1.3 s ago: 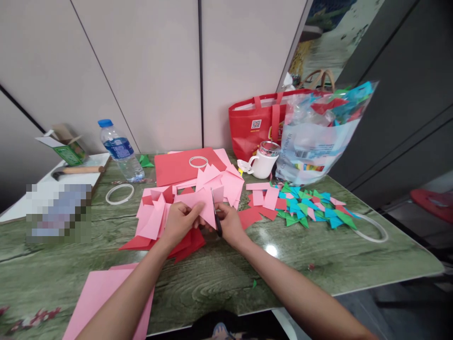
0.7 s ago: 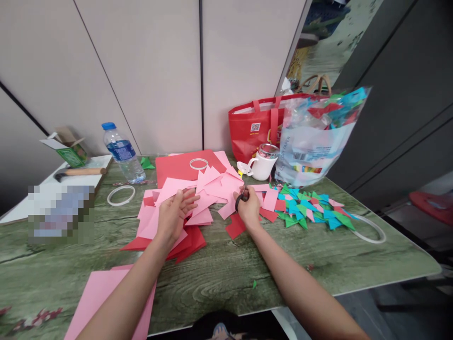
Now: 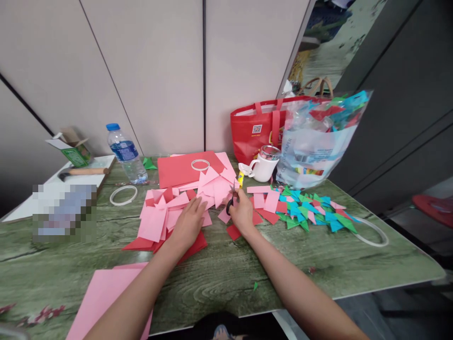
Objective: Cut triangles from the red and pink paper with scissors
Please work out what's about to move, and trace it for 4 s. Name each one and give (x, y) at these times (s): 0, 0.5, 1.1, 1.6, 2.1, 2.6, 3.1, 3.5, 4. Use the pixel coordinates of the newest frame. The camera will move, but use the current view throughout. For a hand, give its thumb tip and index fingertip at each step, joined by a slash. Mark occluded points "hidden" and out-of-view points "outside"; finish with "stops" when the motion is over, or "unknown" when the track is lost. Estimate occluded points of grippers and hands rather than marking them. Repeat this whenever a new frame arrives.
black-handled scissors: (231, 199) (230, 200) (234, 195) (231, 198) (228, 202) (228, 202) (223, 203) (239, 196) (225, 211)
pink paper sheet: (203, 212) (201, 213) (203, 204) (201, 209) (202, 210) (202, 209) (209, 206) (214, 190) (204, 195)
left hand: (201, 217)/(209, 204) (192, 207)/(201, 198) (215, 219)/(221, 211) (220, 231)/(220, 214) (222, 230)/(223, 216) (223, 231)/(227, 213) (211, 207)/(216, 201) (216, 212)/(220, 207) (206, 204)/(193, 185)
right hand: (228, 200)/(230, 192) (224, 199)/(228, 193) (230, 197)/(232, 189) (226, 201)/(229, 196) (223, 204)/(225, 200) (220, 201)/(222, 195) (214, 206)/(217, 193) (227, 194)/(235, 187) (213, 208)/(220, 198)

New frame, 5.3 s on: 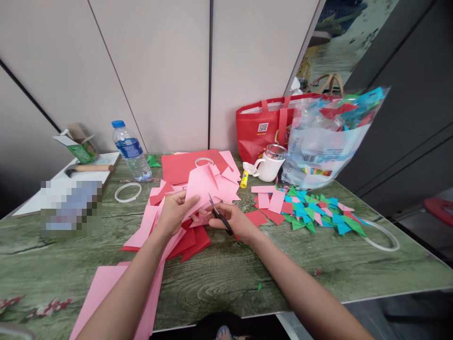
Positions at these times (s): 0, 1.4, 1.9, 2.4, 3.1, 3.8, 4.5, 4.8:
left hand: (203, 198)/(202, 199) (203, 200)/(201, 208) (203, 200)/(201, 207) (202, 200)/(201, 207) (202, 199)/(200, 206) (207, 204)/(204, 212) stops

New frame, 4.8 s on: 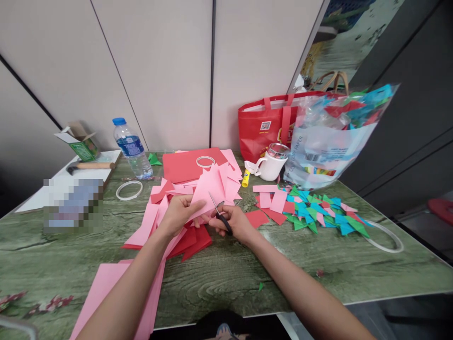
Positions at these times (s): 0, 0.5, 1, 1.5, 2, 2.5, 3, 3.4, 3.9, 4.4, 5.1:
black-handled scissors: (219, 214) (217, 215) (221, 218) (221, 218) (221, 219) (221, 218) (217, 218) (216, 221) (216, 222) (218, 220) (222, 223)
pink paper triangle: hidden hidden (202, 215) (202, 216) (201, 216) (201, 216) (198, 216) (192, 216) (194, 217) (199, 222) (205, 225)
left hand: (208, 202)/(205, 211) (200, 194)/(199, 200) (207, 202)/(204, 207) (207, 202)/(204, 207) (207, 203)/(204, 207) (207, 202)/(205, 206) (200, 195)/(200, 199) (197, 194)/(197, 196) (199, 196)/(201, 196) (207, 199)/(202, 200) (208, 204)/(206, 209)
right hand: (207, 223)/(212, 218) (207, 227)/(212, 218) (210, 229)/(205, 214) (209, 229)/(204, 214) (206, 227)/(207, 217) (207, 226)/(210, 222) (208, 232)/(213, 221) (214, 239)/(202, 213) (213, 237)/(202, 218) (208, 235)/(208, 222) (209, 235)/(211, 222)

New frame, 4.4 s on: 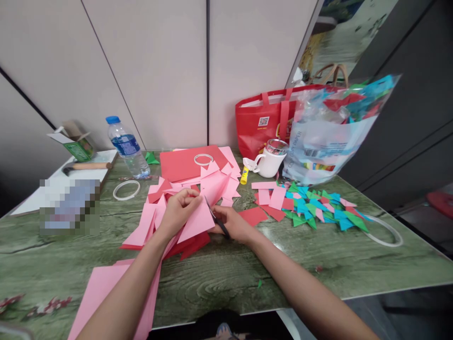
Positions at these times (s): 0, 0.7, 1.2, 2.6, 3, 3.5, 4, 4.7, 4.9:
black-handled scissors: (216, 219) (220, 222) (218, 221) (218, 211) (220, 207) (223, 206) (236, 198) stops
pink paper sheet: (214, 187) (214, 188) (214, 188) (206, 207) (206, 207) (206, 207) (214, 191) (215, 194) (212, 196)
pink paper triangle: (197, 221) (202, 223) (200, 223) (186, 199) (178, 198) (169, 197) stops
left hand: (204, 198)/(199, 199) (206, 203)/(203, 208) (204, 201)/(202, 209) (179, 186)/(177, 195) unknown
right hand: (205, 235)/(206, 221) (207, 234)/(209, 220) (206, 235)/(208, 222) (207, 218)/(211, 217) (222, 212)/(218, 201) (222, 210)/(219, 202) (223, 199)/(229, 193) stops

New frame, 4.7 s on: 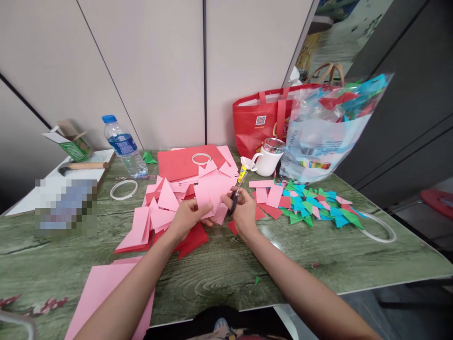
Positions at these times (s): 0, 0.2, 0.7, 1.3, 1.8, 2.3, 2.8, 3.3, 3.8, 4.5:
black-handled scissors: (235, 196) (234, 196) (230, 199) (231, 197) (237, 195) (233, 195) (234, 195) (230, 198) (218, 209) (219, 210)
pink paper sheet: (212, 193) (209, 195) (204, 204) (204, 192) (212, 201) (216, 209) (214, 205) (212, 188) (197, 179) (204, 184)
left hand: (215, 208)/(215, 211) (216, 212)/(214, 213) (209, 203)/(208, 200) (202, 196)/(202, 198) (202, 197)/(204, 192) (214, 214)/(218, 219) (210, 210)/(219, 202) (206, 206)/(208, 189) (194, 196)/(193, 180) (197, 201)/(198, 185)
right hand: (221, 197)/(230, 191) (221, 197)/(228, 191) (217, 200)/(223, 194) (219, 199)/(224, 193) (222, 197)/(226, 188) (220, 201)/(223, 188) (221, 197)/(227, 186) (216, 203)/(222, 191) (209, 222)/(205, 209) (211, 224)/(206, 212)

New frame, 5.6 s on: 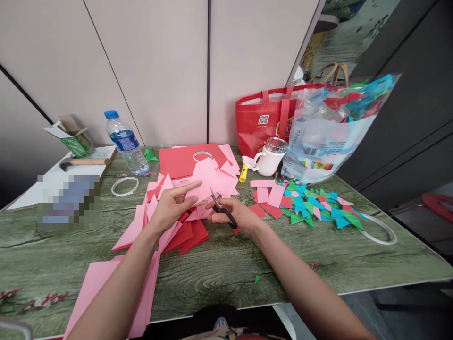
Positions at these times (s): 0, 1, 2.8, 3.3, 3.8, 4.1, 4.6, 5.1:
pink paper sheet: (206, 181) (205, 181) (207, 185) (208, 189) (209, 189) (209, 189) (209, 190) (213, 192)
left hand: (199, 199)/(200, 183) (200, 199)/(200, 182) (202, 202)/(203, 186) (204, 204)/(206, 187) (205, 206)/(208, 188) (206, 205)/(207, 188) (199, 195)/(201, 183) (201, 198)/(202, 189)

